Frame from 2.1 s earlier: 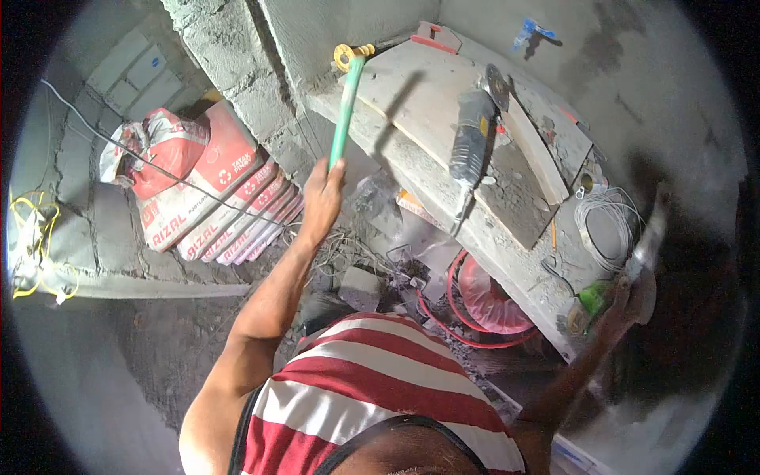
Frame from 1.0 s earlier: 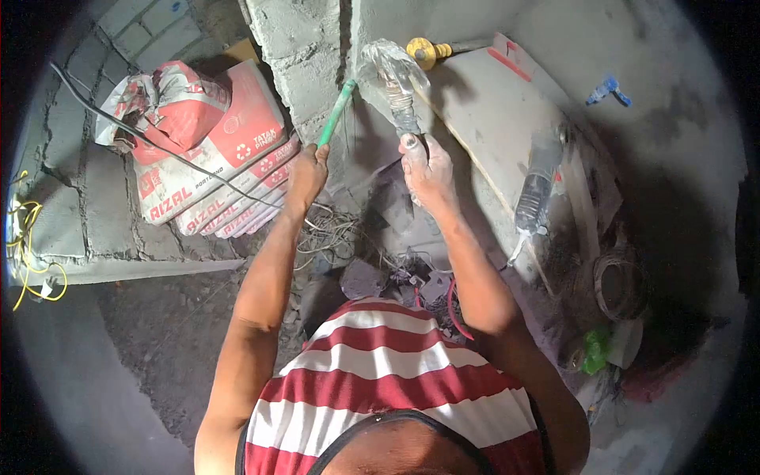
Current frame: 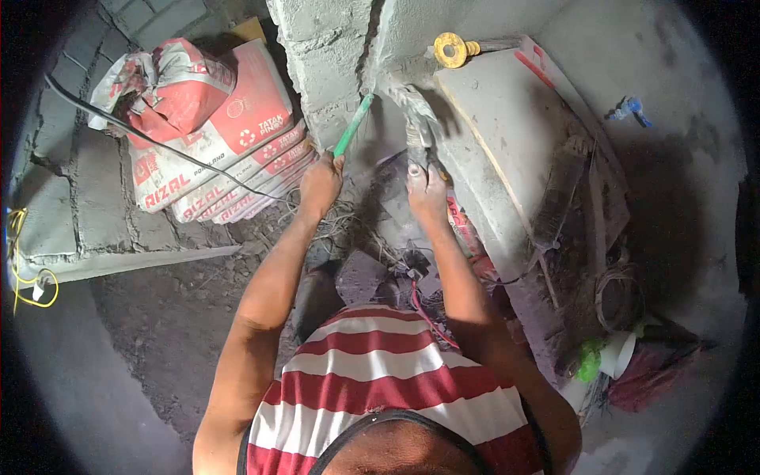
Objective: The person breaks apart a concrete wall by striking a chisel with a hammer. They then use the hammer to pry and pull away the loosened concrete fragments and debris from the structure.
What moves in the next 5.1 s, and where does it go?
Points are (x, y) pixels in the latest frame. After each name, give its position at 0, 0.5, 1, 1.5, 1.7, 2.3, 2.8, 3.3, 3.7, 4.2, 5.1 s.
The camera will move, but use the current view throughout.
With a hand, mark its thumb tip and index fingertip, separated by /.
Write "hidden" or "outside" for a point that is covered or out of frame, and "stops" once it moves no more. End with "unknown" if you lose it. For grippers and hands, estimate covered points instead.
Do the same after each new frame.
chisel with green pipe handle: (353, 126) (357, 119) (358, 119) (356, 118) (354, 121) (357, 119) (364, 125) (357, 105) (355, 103) (365, 136) (358, 117)
dusty claw hammer: (417, 135) (427, 139) (436, 131) (417, 131) (398, 119) (416, 130) (424, 121) (417, 113) (414, 105) (417, 143) (401, 124)
left hand: (342, 155)/(330, 156) (344, 150)/(331, 153) (348, 151)/(335, 151) (348, 151)/(334, 154) (347, 152)/(334, 151) (348, 151)/(335, 154) (353, 160)/(339, 161) (353, 140)/(341, 146) (352, 139)/(340, 144) (353, 172)/(341, 169) (353, 150)/(340, 153)
right hand: (411, 163)/(413, 168) (422, 166)/(418, 173) (423, 153)/(418, 156) (398, 147)/(409, 141) (393, 143)/(399, 148) (397, 145)/(397, 146) (412, 143)/(411, 149) (399, 136)/(410, 135) (391, 126)/(396, 127) (409, 170)/(413, 178) (388, 144)/(393, 141)

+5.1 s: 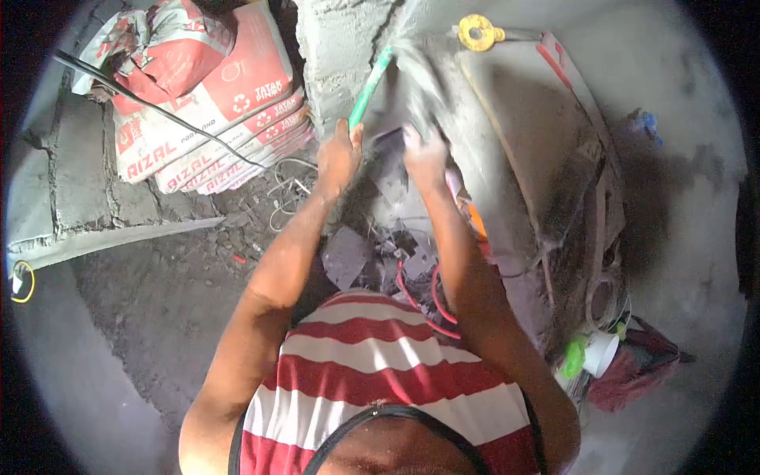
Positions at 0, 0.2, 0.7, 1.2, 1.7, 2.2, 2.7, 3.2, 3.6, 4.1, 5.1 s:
chisel with green pipe handle: (369, 89) (370, 85) (372, 84) (381, 134) (367, 97) (363, 95) (366, 95) (352, 153) (377, 116) (369, 101) (370, 91)
dusty claw hammer: (419, 102) (415, 85) (458, 95) (449, 111) (426, 138) (401, 86) (408, 83) (417, 146) (421, 144) (425, 119) (430, 98)
left hand: (360, 124)/(346, 126) (361, 127)/(347, 129) (364, 121)/(348, 122) (370, 165)/(356, 168) (356, 129)/(342, 134) (358, 128)/(345, 136) (362, 127)/(349, 132) (342, 173)/(332, 171) (366, 148)/(354, 151) (360, 134)/(347, 138) (364, 124)/(350, 131)
right hand: (404, 121)/(408, 119) (407, 112)/(417, 120) (430, 115)/(427, 121) (436, 138)/(429, 150) (427, 165)/(417, 180) (401, 104)/(415, 116) (408, 106)/(415, 119) (416, 168)/(420, 177) (420, 170)/(416, 180) (407, 141)/(413, 143) (421, 120)/(419, 132)

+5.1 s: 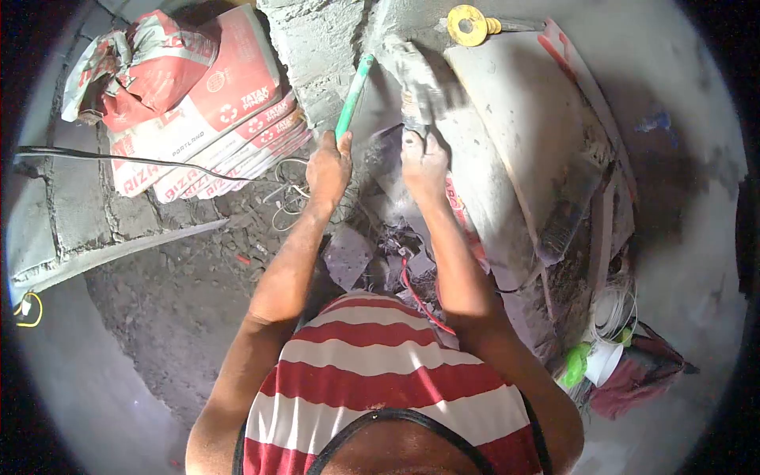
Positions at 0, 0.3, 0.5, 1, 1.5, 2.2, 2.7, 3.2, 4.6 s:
chisel with green pipe handle: (353, 96) (350, 98) (348, 101) (359, 122) (362, 112) (344, 108) (346, 109) (373, 146) (350, 108)
dusty claw hammer: (416, 102) (388, 85) (388, 94) (403, 122) (407, 161) (397, 116) (402, 134) (417, 137) (389, 115)
left hand: (347, 132)/(334, 140) (346, 129)/(333, 137) (345, 134)/(332, 142) (348, 153)/(334, 155) (350, 147)/(337, 146) (334, 143)/(321, 146) (341, 141)/(330, 142) (365, 180)/(352, 181) (344, 136)/(332, 141)
right hand: (404, 128)/(406, 140) (386, 113)/(399, 121) (385, 112)/(399, 125) (401, 142)/(411, 154) (407, 185)/(406, 189) (388, 144)/(399, 149) (389, 147)/(398, 138) (412, 165)/(408, 170) (390, 135)/(399, 141)

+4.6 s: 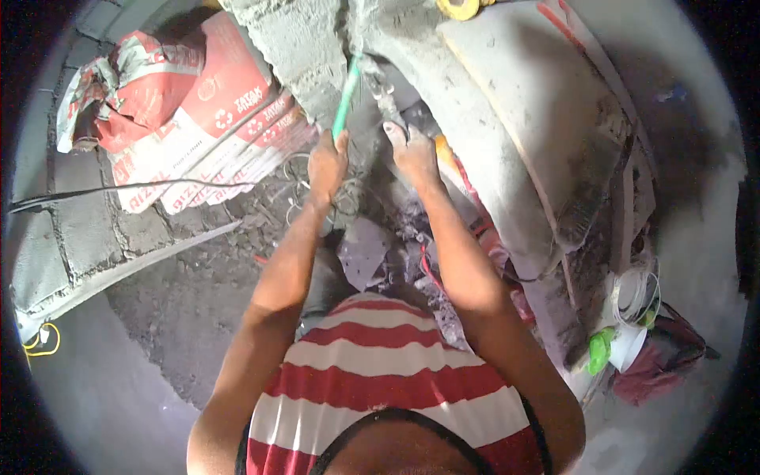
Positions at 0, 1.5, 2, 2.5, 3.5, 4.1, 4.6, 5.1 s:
chisel with green pipe handle: (346, 99) (345, 103) (353, 119) (349, 106) (369, 128) (345, 114) (341, 120) (351, 121)
dusty claw hammer: (386, 102) (382, 97) (415, 132) (421, 136) (438, 134) (389, 116) (377, 117) (402, 161)
left hand: (342, 129)/(331, 134) (345, 137)/(333, 143) (346, 152)/(335, 158) (346, 141)/(333, 148) (349, 155)/(334, 156) (341, 145)/(328, 151) (336, 147)/(325, 153) (340, 151)/(326, 156)
right hand: (389, 123)/(401, 128) (382, 123)/(398, 127) (406, 162)/(413, 165) (412, 166)/(416, 168) (414, 155)/(410, 154) (386, 144)/(392, 148) (383, 140)/(393, 146) (402, 185)/(401, 191)

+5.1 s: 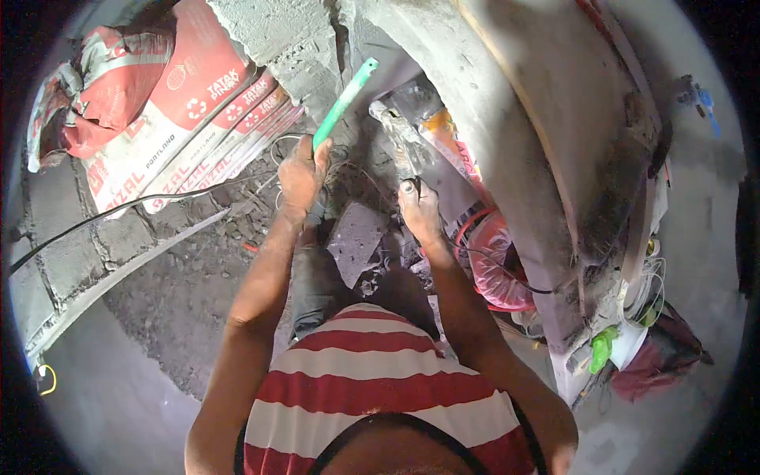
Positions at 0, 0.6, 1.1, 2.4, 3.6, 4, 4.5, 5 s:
chisel with green pipe handle: (342, 103) (326, 93) (329, 92) (331, 107) (333, 108) (335, 103) (334, 102) (335, 129)
dusty claw hammer: (403, 150) (385, 108) (376, 96) (399, 133) (386, 108) (377, 101) (377, 111) (394, 157)
left hand: (329, 140)/(314, 146) (325, 130)/(316, 137) (327, 128)/(317, 134) (325, 131)/(314, 135) (331, 129)/(318, 135) (331, 129)/(319, 136) (332, 123)/(322, 130) (325, 144)/(311, 143)
right hand: (402, 179)/(401, 183) (383, 129)/(397, 131) (381, 119)/(395, 123) (393, 161)/(398, 161) (383, 125)/(386, 134) (377, 122)/(387, 126) (375, 125)/(383, 133) (392, 174)/(388, 182)

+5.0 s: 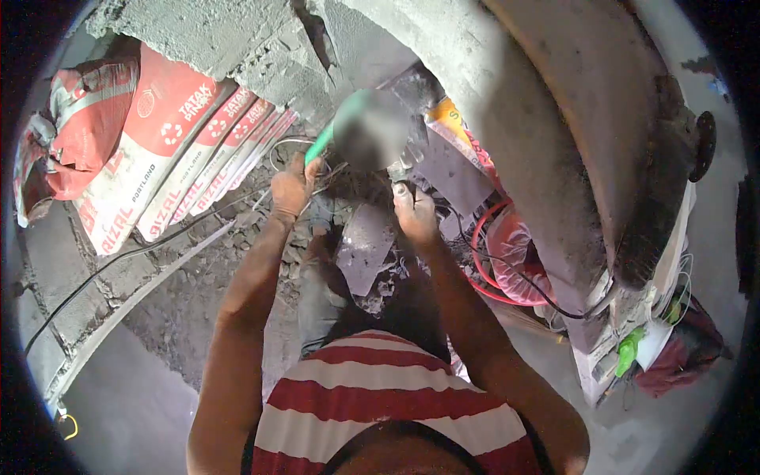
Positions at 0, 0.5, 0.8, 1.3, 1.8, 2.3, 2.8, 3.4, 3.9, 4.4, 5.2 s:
chisel with green pipe handle: (327, 135) (319, 109) (319, 107) (367, 125) (331, 102) (329, 99) (325, 104) (349, 113) (324, 98) (324, 102) (328, 95)
dusty claw hammer: (397, 162) (390, 121) (379, 106) (401, 137) (404, 144) (369, 87) (378, 126) (415, 185) (391, 114) (362, 92) (410, 171)
left hand: (316, 154)/(302, 154) (314, 142)/(303, 148) (316, 143)/(306, 149) (370, 153)/(380, 177) (332, 138)/(318, 148) (328, 131)/(317, 143) (325, 131)/(315, 134) (344, 146)/(332, 154) (324, 130)/(316, 144) (328, 136)/(319, 146) (314, 136)/(299, 140)
right hand: (396, 182)/(393, 190) (380, 150)/(390, 145) (371, 139)/(385, 142) (399, 163)/(404, 171) (409, 166)/(406, 184) (370, 113)/(381, 124) (377, 150)/(384, 159) (417, 212)/(415, 227) (383, 147)/(395, 145) (374, 116)/(389, 117) (413, 204)/(411, 208)

